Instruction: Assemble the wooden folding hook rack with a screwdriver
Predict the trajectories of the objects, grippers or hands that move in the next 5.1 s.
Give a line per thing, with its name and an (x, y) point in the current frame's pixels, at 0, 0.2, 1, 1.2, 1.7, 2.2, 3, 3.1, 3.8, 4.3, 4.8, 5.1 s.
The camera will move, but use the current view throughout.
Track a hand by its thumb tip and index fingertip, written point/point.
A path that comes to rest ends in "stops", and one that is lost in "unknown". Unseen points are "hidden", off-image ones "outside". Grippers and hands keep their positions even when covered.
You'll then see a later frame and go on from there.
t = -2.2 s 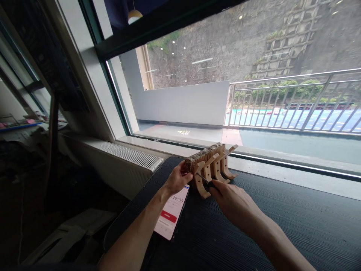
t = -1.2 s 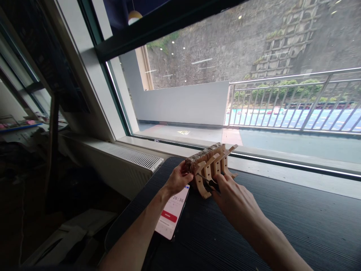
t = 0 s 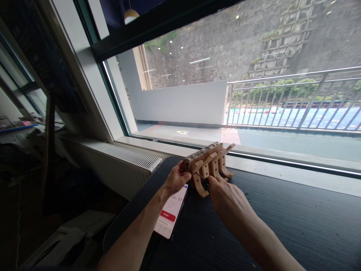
right hand: (217, 189)/(211, 190) (212, 185)/(211, 191) (210, 188)/(213, 195) (211, 187)/(211, 196) (217, 188)/(211, 189) (212, 183)/(212, 189) (211, 186)/(213, 198) (211, 186)/(213, 198) (215, 190)/(214, 196) (213, 190)/(211, 189) (210, 187)/(207, 191) (208, 184)/(204, 186)

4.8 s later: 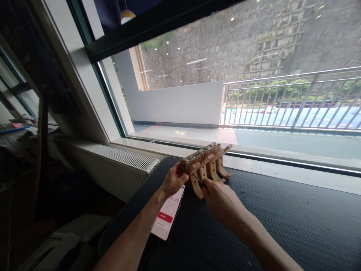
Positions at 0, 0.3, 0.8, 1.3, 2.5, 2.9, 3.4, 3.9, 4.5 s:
right hand: (206, 188)/(204, 191) (204, 185)/(201, 186) (211, 186)/(206, 187) (207, 179)/(209, 188) (207, 180)/(206, 178) (209, 183)/(208, 177) (209, 184)/(212, 190) (212, 187)/(210, 191) (209, 183)/(209, 190)

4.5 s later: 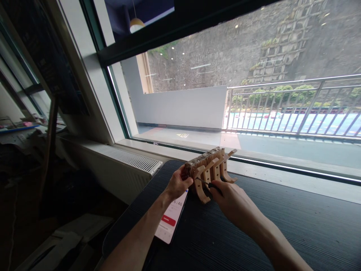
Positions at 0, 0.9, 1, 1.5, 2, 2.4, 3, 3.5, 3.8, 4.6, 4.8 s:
right hand: (213, 188)/(213, 195) (210, 186)/(208, 190) (211, 186)/(209, 190) (217, 187)/(210, 185) (212, 186)/(216, 193) (215, 190)/(215, 195) (214, 192)/(215, 197) (213, 190)/(215, 199) (216, 191)/(213, 194) (224, 192)/(216, 187) (219, 189)/(215, 192)

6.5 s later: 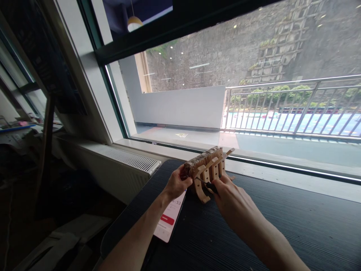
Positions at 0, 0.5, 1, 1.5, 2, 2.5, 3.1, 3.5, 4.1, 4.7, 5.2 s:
black-handled screwdriver: (210, 186) (210, 187) (210, 187) (210, 189) (210, 189) (210, 188) (210, 188) (212, 187) (215, 192) (236, 202) (251, 214)
wooden folding hook rack: (208, 168) (207, 167) (207, 168) (207, 168) (207, 168) (207, 168) (208, 168) (208, 168) (212, 169) (234, 178) (249, 185)
left hand: (193, 179)/(195, 168) (193, 178)/(195, 168) (193, 179)/(195, 168) (194, 179)/(196, 168) (194, 179)/(196, 169) (193, 179)/(195, 168) (194, 179)/(196, 168) (194, 179)/(196, 168) (197, 181)/(198, 168) (214, 186)/(217, 171) (229, 189)/(228, 176)
right hand: (219, 193)/(215, 193) (214, 191)/(215, 199) (214, 192)/(214, 196) (213, 193)/(213, 197) (214, 194)/(214, 197) (212, 190)/(214, 198) (214, 193)/(215, 198) (214, 188)/(216, 198) (221, 197)/(218, 199) (240, 207)/(232, 196) (253, 217)/(245, 209)

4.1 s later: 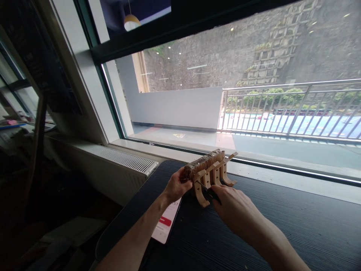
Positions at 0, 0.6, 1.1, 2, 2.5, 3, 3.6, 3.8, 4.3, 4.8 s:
black-handled screwdriver: (212, 193) (231, 203) (246, 214) (245, 214) (252, 223) (243, 215) (251, 224) (248, 222) (244, 216) (245, 220)
wooden folding hook rack: (209, 171) (230, 180) (244, 186) stops
left hand: (194, 182)/(195, 170) (210, 188)/(213, 173) (225, 191)/(224, 178) (222, 191)/(225, 181) (222, 193)/(224, 182) (222, 192)/(225, 182) (226, 196)/(224, 181) (228, 197)/(224, 182) stops
right hand: (217, 199)/(214, 201) (235, 209)/(228, 197) (248, 217)/(240, 210) (248, 221)/(242, 206) (248, 223)/(245, 204) (248, 219)/(240, 210) (253, 231)/(246, 210) (252, 232)/(244, 211) (251, 222)/(247, 209) (248, 227)/(244, 215)

